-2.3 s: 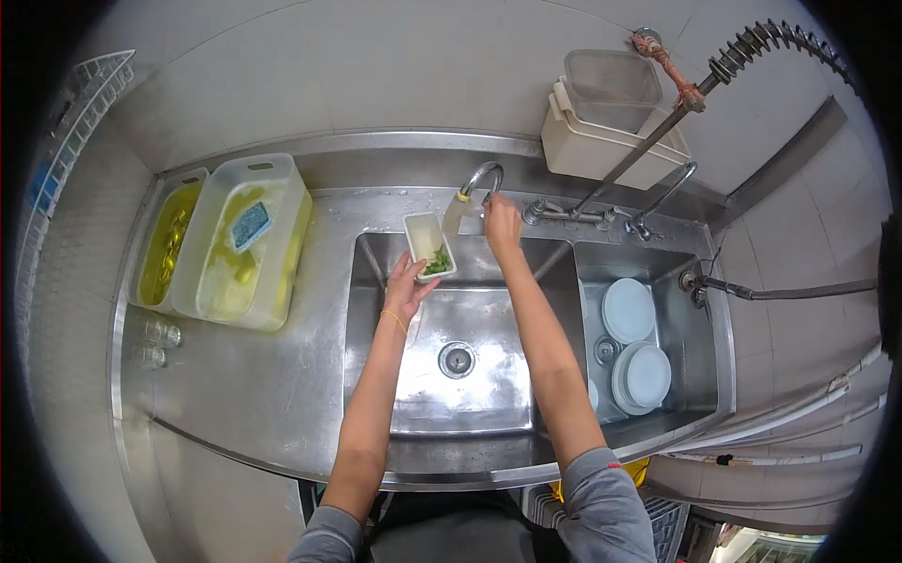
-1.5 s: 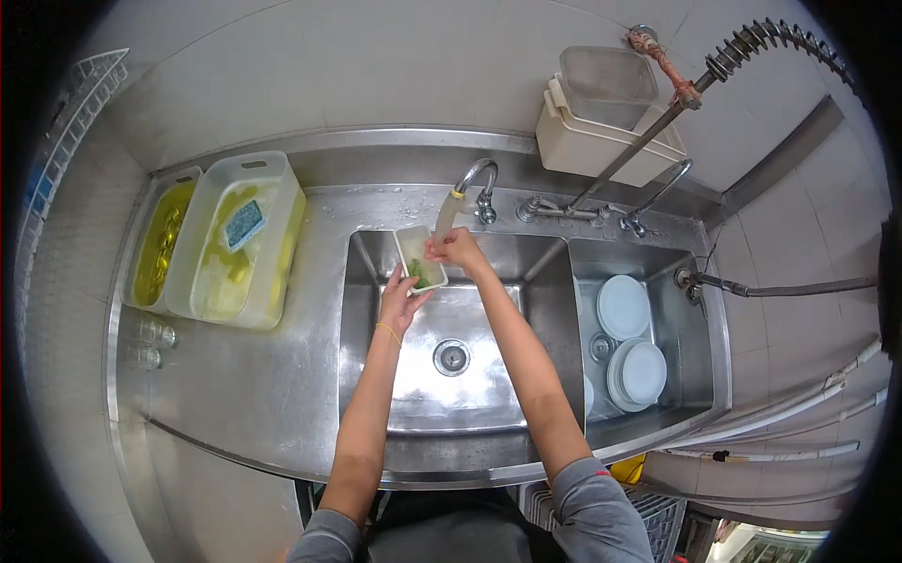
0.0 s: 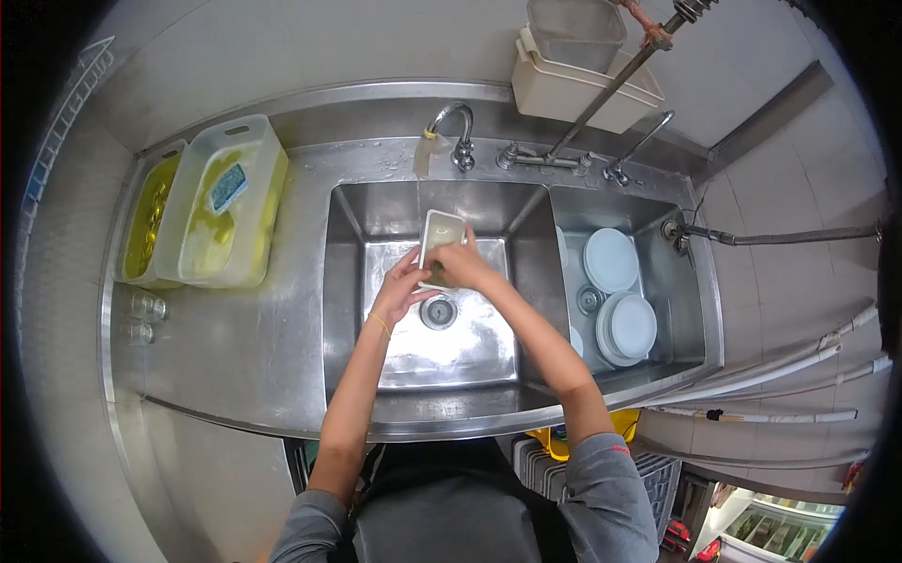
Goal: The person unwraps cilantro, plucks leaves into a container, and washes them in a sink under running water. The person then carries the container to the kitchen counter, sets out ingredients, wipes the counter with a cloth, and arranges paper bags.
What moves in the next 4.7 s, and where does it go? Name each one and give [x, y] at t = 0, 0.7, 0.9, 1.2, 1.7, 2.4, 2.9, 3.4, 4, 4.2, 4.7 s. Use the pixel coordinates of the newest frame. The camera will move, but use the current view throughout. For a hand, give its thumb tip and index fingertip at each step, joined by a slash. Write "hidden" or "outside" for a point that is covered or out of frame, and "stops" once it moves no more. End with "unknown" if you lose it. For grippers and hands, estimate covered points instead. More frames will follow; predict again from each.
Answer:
small white rectangular container of cilantro: [443, 246] [461, 273] [467, 275] [473, 294] [483, 288] [418, 213] [408, 191] [407, 198] [403, 201] [412, 215] [515, 304]
left hand: [427, 275]/[419, 251] [443, 294]/[440, 265] [448, 297]/[446, 270] [454, 307]/[453, 284] [471, 301]/[478, 273] [400, 230]/[402, 218] [398, 212]/[396, 199] [401, 217]/[397, 205] [401, 225]/[391, 208] [403, 240]/[395, 218] [489, 329]/[494, 296]
right hand: [433, 275]/[431, 271] [456, 282]/[455, 265] [446, 302]/[444, 297] [451, 318]/[444, 314] [460, 311]/[453, 304] [445, 211]/[445, 191] [452, 149]/[456, 152] [437, 173]/[440, 168] [470, 146]/[487, 136] [441, 204]/[436, 195] [524, 310]/[522, 305]

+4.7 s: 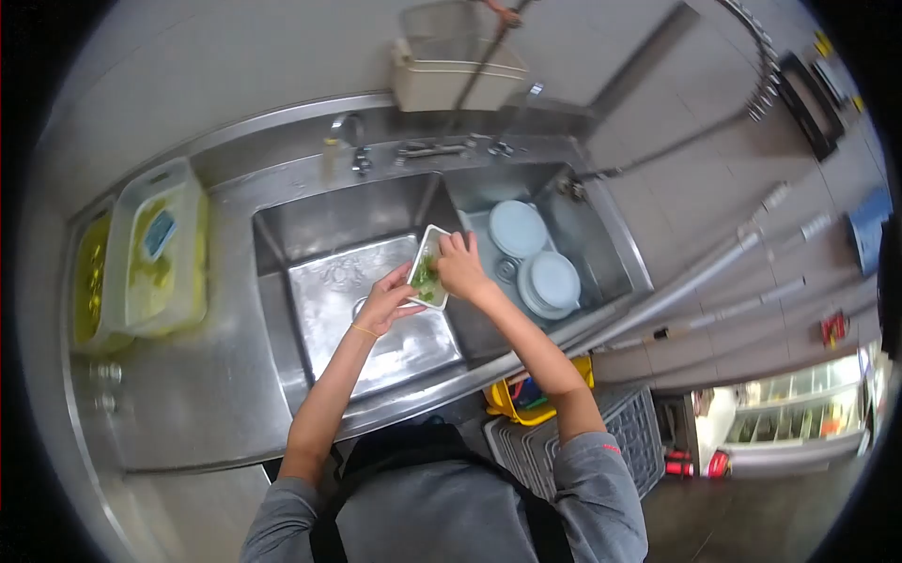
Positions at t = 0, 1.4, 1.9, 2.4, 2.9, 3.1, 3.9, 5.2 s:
small white rectangular container of cilantro: [431, 266] outside outside outside [712, 539] [723, 515] [762, 426] [775, 330]
left hand: [414, 292]/[412, 266] outside outside outside [709, 545]/[710, 536] [720, 522]/[721, 513] [762, 434]/[760, 425] [776, 336]/[773, 329]
right hand: [440, 271]/[438, 268] outside outside outside [672, 556]/[673, 553] [653, 561]/[651, 560] [733, 450]/[732, 448] [747, 361]/[745, 360]

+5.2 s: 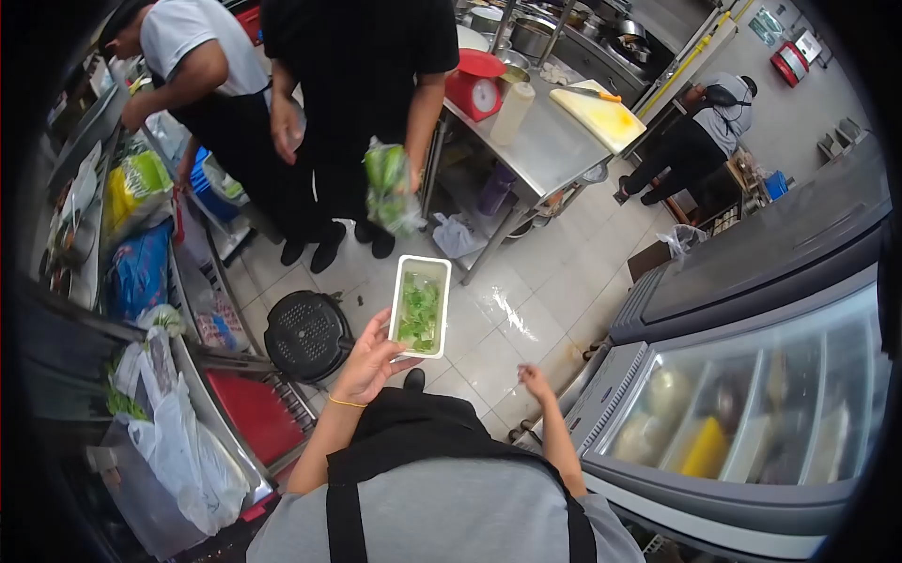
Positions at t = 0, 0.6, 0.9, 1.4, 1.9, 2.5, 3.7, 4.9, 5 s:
small white rectangular container of cilantro: [420, 307] [504, 163] [496, 142] [467, 138] [405, 164] [376, 105] [315, 41] [256, 39] [251, 34]
left hand: [402, 345]/[397, 308] [501, 188]/[486, 170] [504, 165]/[480, 154] [482, 161]/[454, 156] [424, 183]/[395, 181] [380, 118]/[364, 117] [315, 47]/[307, 49] [258, 39]/[252, 45] [253, 35]/[247, 40]
right hand: [518, 371]/[516, 367] [535, 336]/[532, 339] [524, 266]/[519, 269] [481, 232]/[473, 236] [430, 210]/[424, 214] [368, 108]/[362, 114] [370, 0]/[364, 2] [339, 79]/[343, 81] [342, 76]/[345, 78]

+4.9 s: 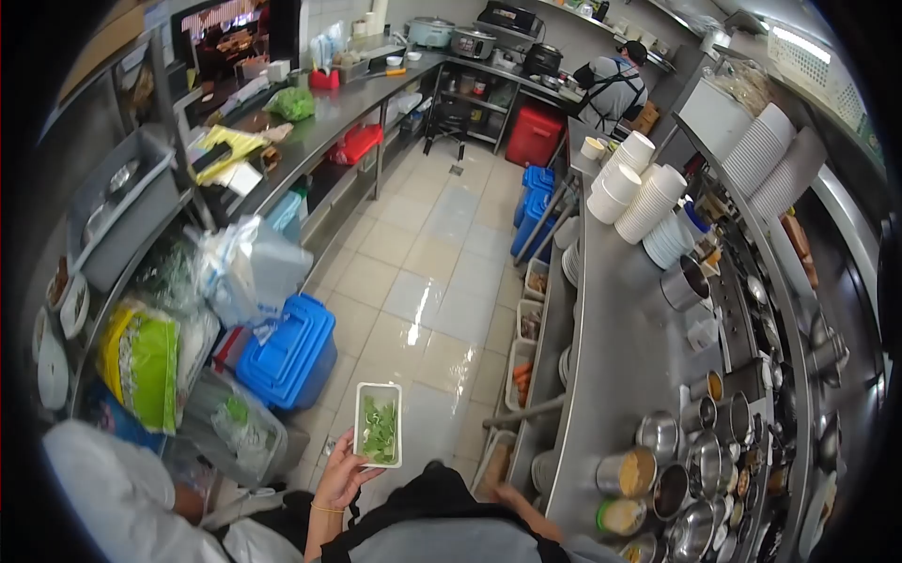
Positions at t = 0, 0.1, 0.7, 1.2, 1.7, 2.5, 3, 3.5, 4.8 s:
small white rectangular container of cilantro: [378, 424] [391, 377] [413, 166] [455, 103] [471, 82] [506, 67] [518, 69] stops
left hand: [364, 459]/[359, 430] [377, 407]/[374, 381] [412, 175]/[404, 170] [452, 103]/[448, 103] [470, 80]/[466, 82] [504, 65]/[505, 66] [515, 68]/[517, 69] [515, 68]/[514, 70] [526, 116]/[524, 119]
right hand: [487, 486]/[488, 492] [496, 481]/[497, 485] [507, 243]/[505, 239] [536, 257]/[537, 264] [513, 162]/[513, 164] [528, 162]/[526, 166] [530, 114]/[529, 116] [519, 114]/[518, 124] [547, 124]/[542, 122]

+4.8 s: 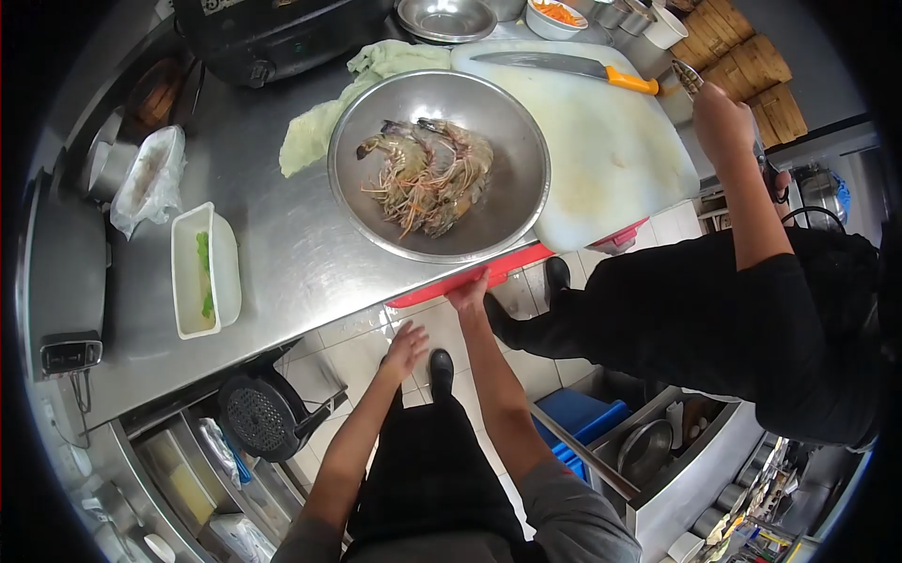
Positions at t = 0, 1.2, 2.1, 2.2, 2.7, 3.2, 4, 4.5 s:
red cooler lid: [472, 277] [467, 268] [485, 259] [486, 257] [469, 264] [463, 269] [466, 269] [461, 275]
clear plastic ice bag: hidden [493, 258] [489, 261] [487, 262] [486, 262] [472, 271] [469, 275] [482, 273]
left hand: [419, 335]/[413, 321] [421, 308]/[419, 277] [420, 307]/[423, 271] [422, 308]/[427, 272] [426, 309]/[426, 274] [423, 308]/[423, 276] [430, 312]/[428, 279] [431, 310]/[427, 280]
right hand: [488, 268]/[463, 258] [444, 280]/[448, 255] [469, 270]/[463, 256] [470, 264]/[466, 254] [441, 234]/[448, 217] [464, 225]/[471, 209] [472, 232]/[477, 212] [507, 286]/[510, 286]

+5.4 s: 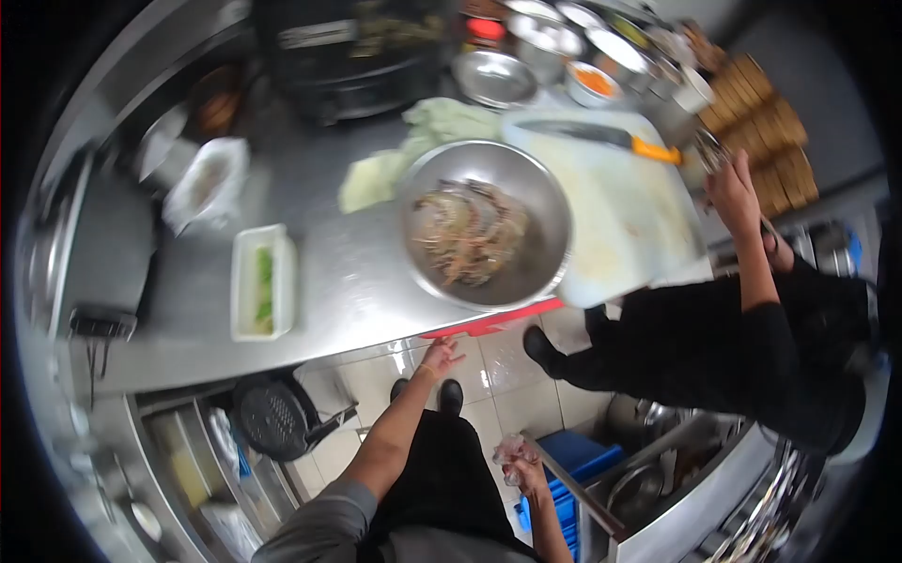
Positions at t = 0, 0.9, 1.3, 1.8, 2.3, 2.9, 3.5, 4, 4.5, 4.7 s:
small white rectangular container of cilantro: [262, 283] [264, 286] [230, 429] outside outside [154, 541] [158, 549] stops
handful of ice cubes: [514, 455] [244, 279] hidden hidden hidden hidden hidden hidden hidden hidden
left hand: [450, 354]/[450, 335] [280, 321]/[212, 305] [247, 494]/[175, 477] outside outside [165, 562]/[150, 559] unknown
right hand: [509, 458]/[505, 441] [265, 293]/[246, 298] [211, 450]/[191, 455] outside outside [130, 541]/[128, 538] [132, 535]/[132, 533] [127, 531]/[128, 529] [135, 513]/[131, 503] [138, 517]/[134, 507]

